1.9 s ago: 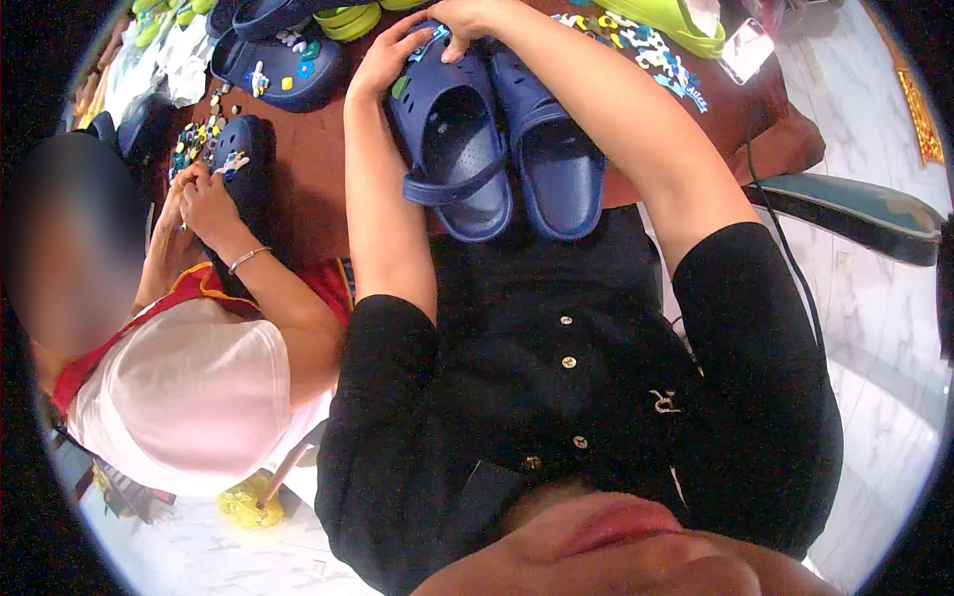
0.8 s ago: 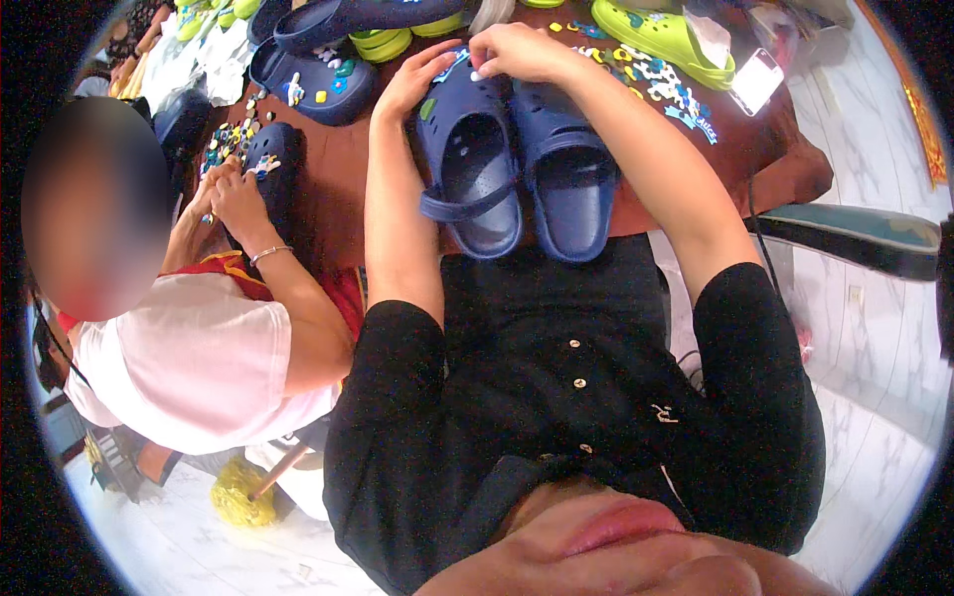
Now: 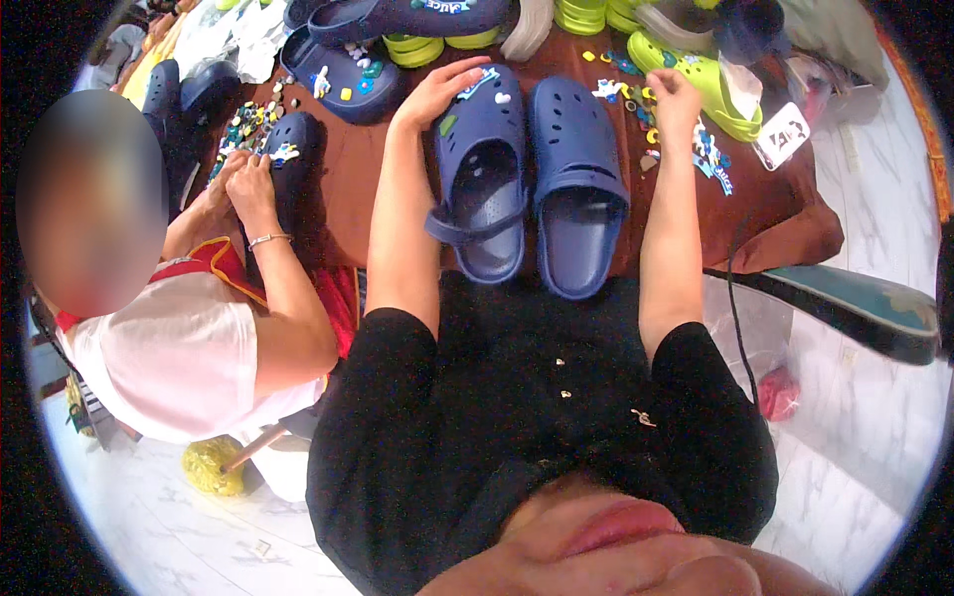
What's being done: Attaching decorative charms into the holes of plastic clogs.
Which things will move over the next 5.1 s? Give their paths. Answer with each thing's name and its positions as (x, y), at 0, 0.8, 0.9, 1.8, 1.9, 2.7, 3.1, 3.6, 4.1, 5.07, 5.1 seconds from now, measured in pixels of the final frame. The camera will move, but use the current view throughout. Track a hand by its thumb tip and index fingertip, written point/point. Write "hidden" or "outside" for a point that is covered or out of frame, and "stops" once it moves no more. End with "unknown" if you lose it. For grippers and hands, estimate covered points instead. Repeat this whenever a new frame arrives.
navy clog with Alice logo: (483, 171) (482, 177) (479, 176) (506, 168) (505, 169) (511, 173) (497, 167) stops
yellow heart charm: hidden hidden hidden (530, 115) (518, 117) (512, 121) (503, 111) (513, 131) (498, 132) (508, 128) (508, 128)
right hand: (652, 78)/(655, 77) (632, 91)/(638, 84) (634, 87)/(642, 82) (549, 124)/(540, 103) (542, 126)/(530, 106) (541, 122)/(531, 111) (533, 113)/(523, 87) (535, 135)/(522, 99) (542, 134)/(526, 127) (625, 83)/(621, 71) (622, 79)/(619, 67)

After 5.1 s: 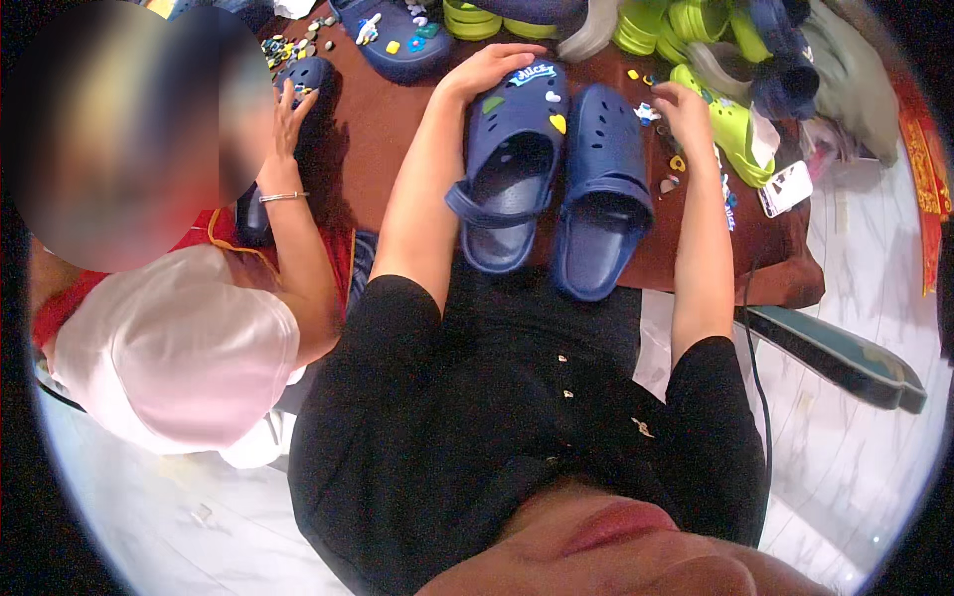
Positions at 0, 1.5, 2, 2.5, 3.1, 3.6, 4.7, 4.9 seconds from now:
navy clog with Alice logo: (511, 164) (536, 177) (539, 180) (544, 176) (541, 170) (540, 171) stops
right hand: (653, 102)/(652, 90) (506, 136)/(509, 122) (517, 147)/(509, 135) (523, 148)/(515, 133) (640, 86)/(645, 72) (650, 75)/(655, 60) (566, 82)/(567, 77) (563, 85)/(565, 82)

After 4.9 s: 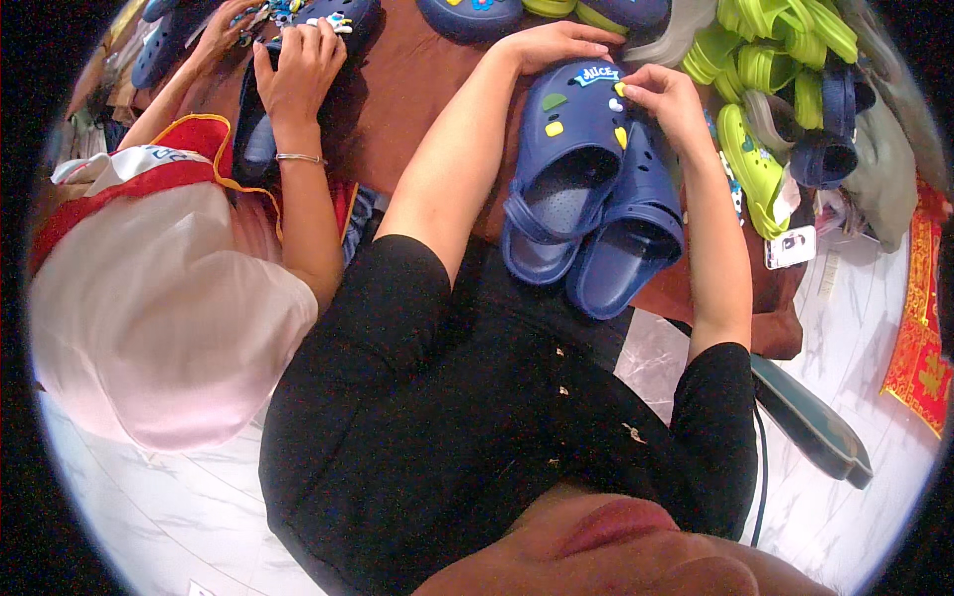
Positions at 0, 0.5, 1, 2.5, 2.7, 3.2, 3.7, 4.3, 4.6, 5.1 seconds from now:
navy clog with Alice logo: (566, 171) (572, 173) (566, 173) (550, 164) (547, 167) (552, 169) (555, 170) (562, 170) (555, 157) (569, 155)
white cartoon dog charm: hidden hidden hidden (691, 137) (701, 130) (676, 149) (666, 136) (672, 138) (663, 122) (667, 133)
right hand: (625, 93)/(627, 91) (618, 91)/(624, 69) (613, 94)/(619, 65) (684, 143)/(696, 129) (694, 135)/(702, 134) (676, 145)/(681, 147) (671, 128)/(676, 129) (675, 134)/(681, 142) (665, 124)/(672, 116) (662, 127)/(671, 119)

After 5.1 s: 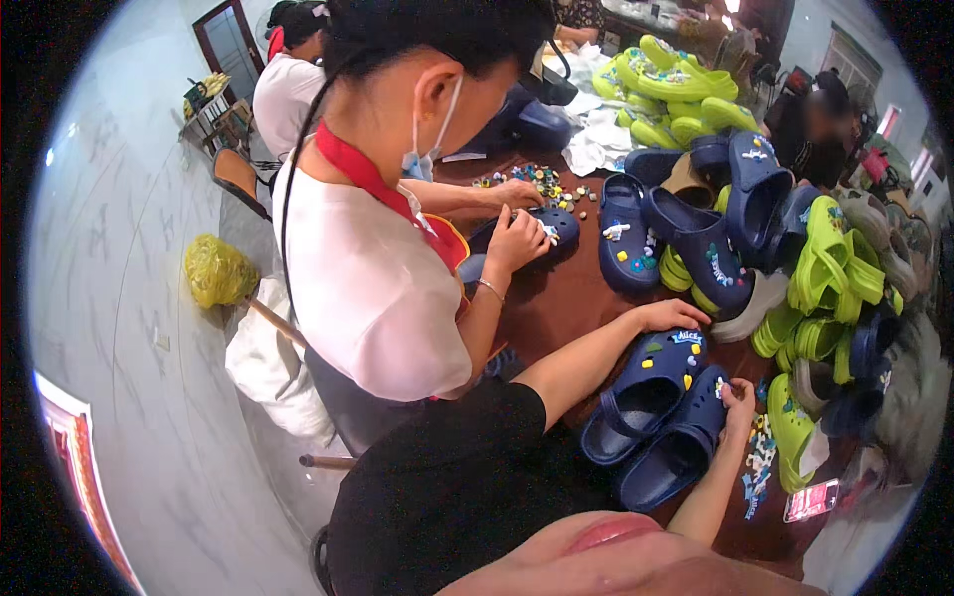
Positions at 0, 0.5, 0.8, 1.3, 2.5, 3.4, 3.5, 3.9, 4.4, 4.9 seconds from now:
navy clog with Alice logo: (644, 395) (641, 380) (627, 382) (606, 382) (617, 394) (619, 402) (619, 403) (624, 406) (638, 380) (630, 389)
grey round charm: hidden hidden hidden hidden hidden (726, 381) (716, 381) (704, 384) hidden hidden
left hand: (694, 330)/(705, 326) (688, 321)/(692, 322) (679, 322)/(684, 323) (680, 318)/(686, 317) (689, 317)/(694, 316) (688, 323)/(692, 323) (689, 324)/(692, 323) (693, 325)/(696, 324) (666, 436)/(706, 407) (662, 432)/(698, 414)
right hand: (719, 388)/(729, 382) (720, 377)/(726, 373) (712, 378)/(718, 375) (747, 382)/(748, 379) (762, 391)/(766, 393) (726, 390)/(729, 388) (714, 392)/(717, 389) (702, 396)/(708, 395) (700, 393)/(715, 369) (699, 392)/(714, 368)

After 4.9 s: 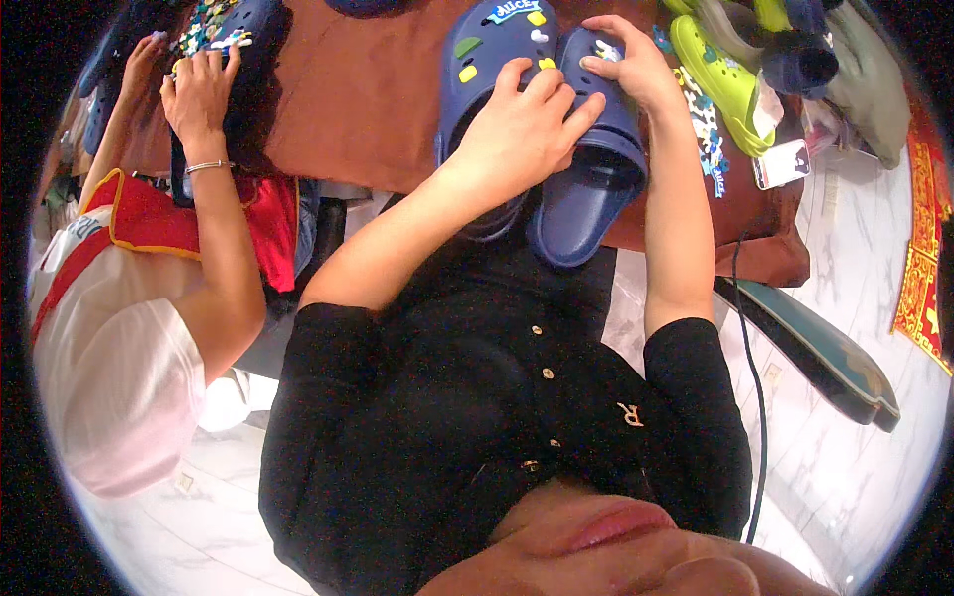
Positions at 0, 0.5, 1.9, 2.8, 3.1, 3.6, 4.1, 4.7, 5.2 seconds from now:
navy clog with Alice logo: (480, 112) (484, 112) (487, 105) (468, 106) (472, 106) (466, 106) (463, 108) stops
right hand: (586, 65)/(590, 26) (587, 67)/(584, 29) (597, 69)/(582, 28) (664, 64)/(670, 50) (680, 69)/(685, 54) (641, 113)/(643, 102) (640, 113)/(645, 100) (632, 115)/(637, 66) (623, 119)/(629, 52)

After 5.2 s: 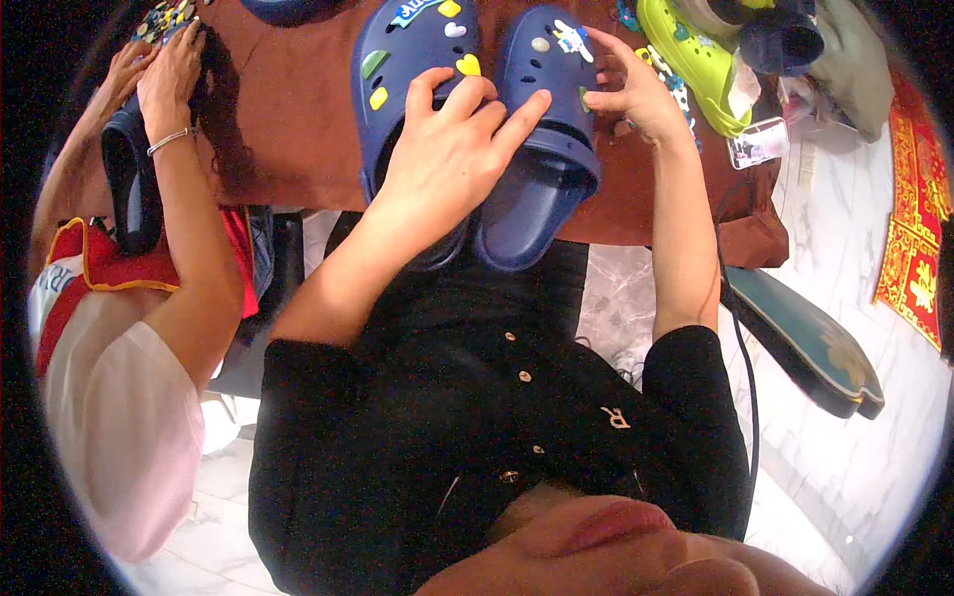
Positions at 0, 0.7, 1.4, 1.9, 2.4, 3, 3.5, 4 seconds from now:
navy clog with Alice logo: (405, 116) (415, 111) (415, 111) (412, 114) (410, 100) (408, 111) (412, 94) (406, 115)
small red charm: hidden hidden hidden hidden hidden hidden (564, 40) (535, 68)
left hand: (497, 137)/(546, 97) (504, 132)/(552, 96) (505, 140)/(534, 97) (507, 144)/(531, 102) (506, 133)/(534, 89) (500, 135)/(523, 95) (504, 127)/(512, 96) (506, 138)/(512, 111)
right hand: (582, 106)/(587, 35) (659, 107)/(666, 86) (619, 78)/(614, 71) (650, 60)/(645, 54) (634, 8)/outside (622, 21)/(621, 13) (563, 34)/(565, 34) (537, 61)/(538, 57)

